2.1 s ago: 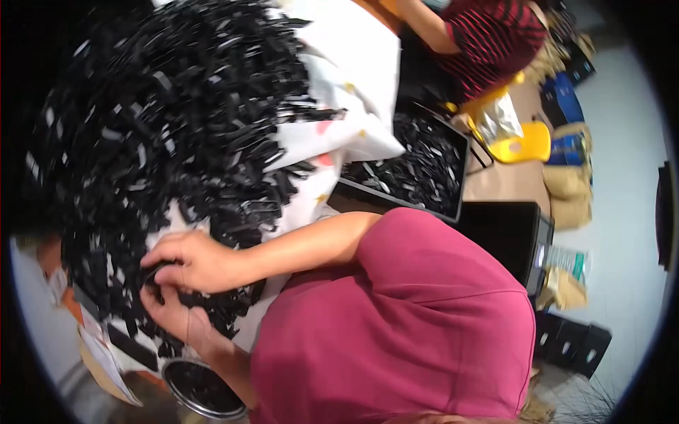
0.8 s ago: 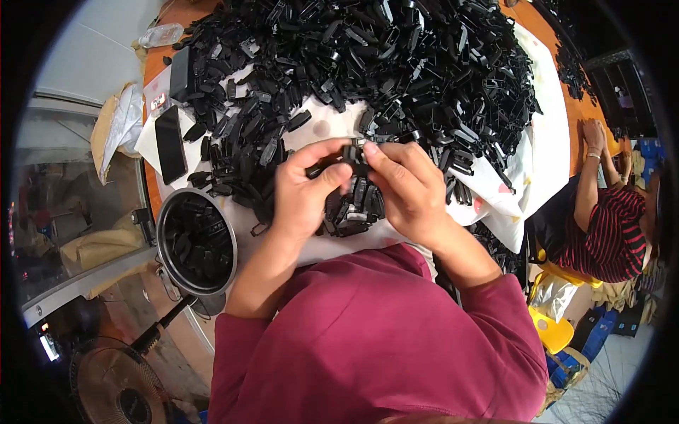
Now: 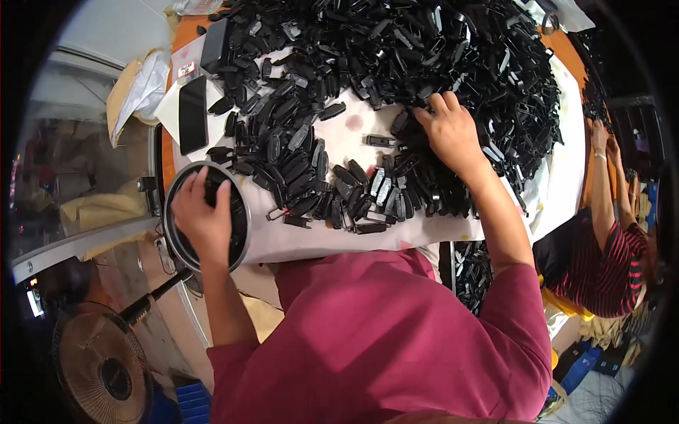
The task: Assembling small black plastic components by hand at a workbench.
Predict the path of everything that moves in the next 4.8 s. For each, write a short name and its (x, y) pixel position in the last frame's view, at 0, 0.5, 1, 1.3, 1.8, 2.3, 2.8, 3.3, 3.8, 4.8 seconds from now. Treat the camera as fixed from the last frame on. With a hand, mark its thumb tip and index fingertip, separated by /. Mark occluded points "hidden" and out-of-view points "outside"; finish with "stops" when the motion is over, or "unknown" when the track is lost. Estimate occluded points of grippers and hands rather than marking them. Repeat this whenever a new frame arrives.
black plastic cover: hidden (329, 113) (371, 147) (361, 131) (397, 146) (352, 155) (337, 146) (402, 151) (378, 147) hidden
black plastic frame: hidden (450, 146) (400, 145) (391, 138) (415, 151) (370, 163) (362, 157) (425, 156) hidden hidden
left hand: (221, 185)/(204, 169) (327, 121)/(323, 113) (364, 138)/(368, 131) (358, 141)/(354, 116) (391, 159)/(392, 132) (351, 163)/(352, 140) (344, 158)/(340, 135) (391, 163)/(392, 132) (359, 137)/(366, 124) (353, 204)/(347, 179)
right hand: (434, 125)/(424, 116) (451, 157)/(447, 134) (400, 146)/(398, 128) (386, 144)/(392, 113) (424, 166)/(425, 136) (387, 188)/(382, 153) (369, 171)/(369, 142) (433, 164)/(435, 138) (383, 161)/(395, 131) (488, 183)/(475, 151)

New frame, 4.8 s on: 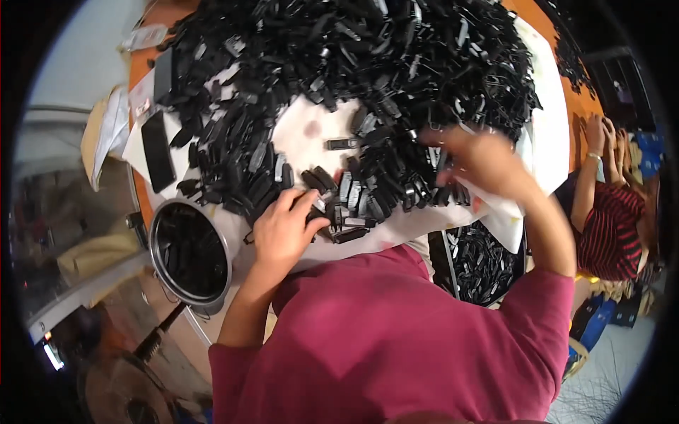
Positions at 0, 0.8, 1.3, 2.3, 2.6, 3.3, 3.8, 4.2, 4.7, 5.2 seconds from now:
black plastic cover: (318, 208) (343, 155) (336, 168) (343, 187) (299, 168) hidden hidden hidden hidden hidden
black plastic frame: hidden (366, 150) (359, 165) hidden hidden hidden hidden hidden hidden hidden
black plastic cover: hidden hidden hidden hidden hidden (366, 140) (357, 157) (353, 162) (322, 195) hidden
black plastic frame: hidden hidden hidden hidden (356, 118) (397, 131) (375, 157) (372, 170) hidden hidden
left hand: (327, 217)/(317, 192) (350, 168)/(342, 145) (342, 183)/(334, 152) (314, 181)/(333, 166) (301, 140)/(300, 136) (362, 154)/(355, 132) (360, 171)/(351, 140) (356, 170)/(352, 145) (293, 192)/(316, 180) (239, 190)/(225, 182)
right hand: (469, 173)/(450, 141) (376, 157)/(366, 133) (377, 177)/(364, 155) (351, 202)/(355, 185) (366, 131)/(368, 112) (389, 141)/(392, 111) (386, 164)/(381, 139) (370, 181)/(372, 154) (328, 211)/(330, 197) (374, 98)/(365, 91)

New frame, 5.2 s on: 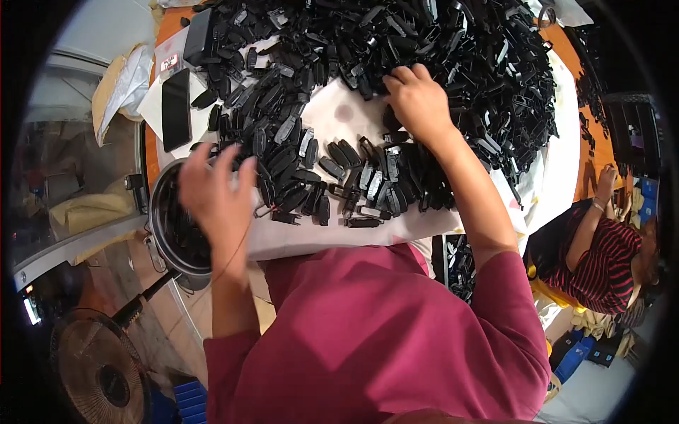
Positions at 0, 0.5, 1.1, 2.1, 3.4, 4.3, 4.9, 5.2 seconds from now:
black plastic cover: hidden (380, 106) (384, 121) (383, 144) hidden hidden hidden hidden
black plastic frame: hidden (433, 117) (400, 130) (397, 149) hidden hidden hidden hidden
black plastic cover: hidden hidden hidden hidden (388, 116) (393, 141) (392, 155) (389, 167)
black plastic frame: hidden hidden hidden hidden (431, 122) (416, 146) (410, 162) hidden
left hand: (254, 162)/(242, 151) (381, 117)/(371, 102) (386, 139)/(379, 124) (379, 152)/(383, 128) (411, 126)/(400, 112) (405, 160)/(397, 131) (401, 172)/(394, 138) (371, 157)/(375, 144)
right hand: (399, 94)/(391, 86) (437, 114)/(435, 101) (404, 148)/(408, 120) (403, 164)/(405, 143) (437, 125)/(439, 111) (427, 161)/(429, 136) (412, 178)/(424, 154) (383, 182)/(391, 160)

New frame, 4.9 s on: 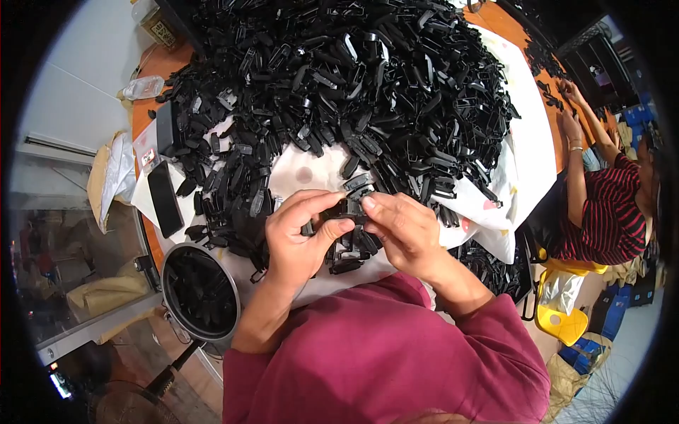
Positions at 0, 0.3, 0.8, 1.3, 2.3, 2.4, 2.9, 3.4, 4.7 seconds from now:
black plastic cover: hidden hidden (311, 175) (337, 167) (349, 182) (351, 176) (352, 182) (334, 201) hidden
black plastic frame: hidden hidden hidden (370, 160) (362, 190) (363, 193) (371, 182) hidden hidden
left hand: (353, 221)/(340, 193) (329, 212)/(333, 198) (326, 170)/(320, 167) (329, 162)/(330, 156) (355, 197)/(342, 167) (357, 192)/(346, 166) (356, 198)/(344, 172) (340, 204)/(343, 183) (326, 178)/(317, 168)
right hand: (367, 222)/(365, 201) (347, 230)/(350, 208) (365, 161)/(372, 155) (364, 160)/(369, 151) (365, 193)/(364, 180) (369, 194)/(363, 181) (380, 192)/(374, 161) (356, 212)/(353, 190) (347, 195)/(354, 192)

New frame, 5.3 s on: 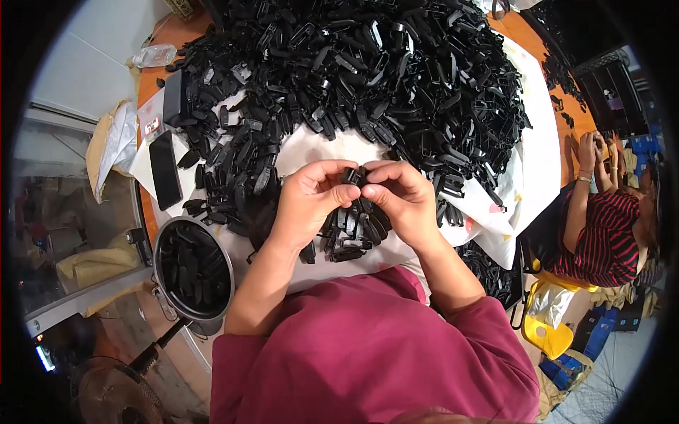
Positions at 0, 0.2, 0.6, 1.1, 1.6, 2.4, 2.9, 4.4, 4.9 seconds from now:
black plastic cover: (350, 177) (353, 185) (351, 191) (363, 198) hidden hidden hidden hidden hidden
black plastic frame: (364, 176) (372, 187) (366, 192) hidden hidden hidden hidden hidden hidden
black plastic cover: hidden hidden hidden hidden (319, 195) (340, 179) (343, 184) hidden hidden
black plastic frame: hidden hidden hidden hidden hidden (370, 178) (359, 186) hidden hidden
black plastic frame: hidden hidden hidden hidden hidden hidden hidden (400, 116) (356, 167)
left hand: (356, 190)/(353, 170) (361, 204)/(355, 177) (350, 200)/(348, 174) (340, 195)/(348, 181) (327, 189)/(324, 184) (351, 194)/(350, 166) (346, 195)/(345, 172) (343, 171)/(339, 152) (341, 179)/(336, 156)
right hand: (369, 191)/(370, 179) (375, 196)/(376, 177) (379, 203)/(371, 183) (356, 211)/(363, 191) (433, 170)/(435, 160) (377, 193)/(376, 162) (368, 200)/(363, 178) (408, 126)/(403, 114) (359, 182)/(352, 153)

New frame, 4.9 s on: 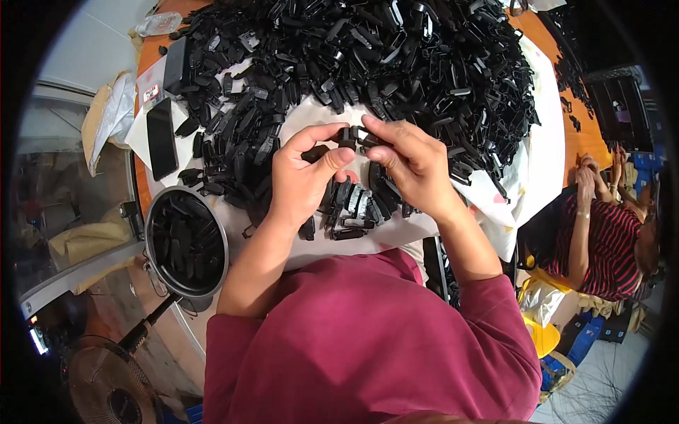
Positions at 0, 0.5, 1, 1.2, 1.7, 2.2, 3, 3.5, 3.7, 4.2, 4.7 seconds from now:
black plastic cover: (347, 138) (347, 144) (229, 188) (175, 217) hidden hidden hidden hidden hidden hidden hidden
black plastic cover: hidden hidden hidden hidden (316, 172) (301, 155) (328, 159) (349, 178) (339, 168) (344, 159) hidden
black plastic frame: hidden hidden hidden hidden (395, 114) (341, 126) (339, 164) hidden hidden hidden hidden
left hand: (351, 150)/(346, 126) (347, 149)/(351, 125) (235, 187)/(229, 173) (180, 206)/(166, 198) (313, 176)/(309, 170) (303, 158)/(296, 140) (329, 169)/(326, 143) (327, 169)/(337, 159) (316, 156)/(332, 152) (321, 151)/(332, 140) (370, 152)/(361, 144)
right hand: (369, 155)/(365, 124) (364, 160)/(363, 134) (386, 126)/(392, 110) (405, 115)/(406, 103) (402, 115)/(397, 106) (351, 132)/(339, 114) (349, 177)/(338, 151) (346, 187)/(349, 159) (339, 181)/(345, 157) (345, 174)/(350, 160) (377, 134)/(379, 131)

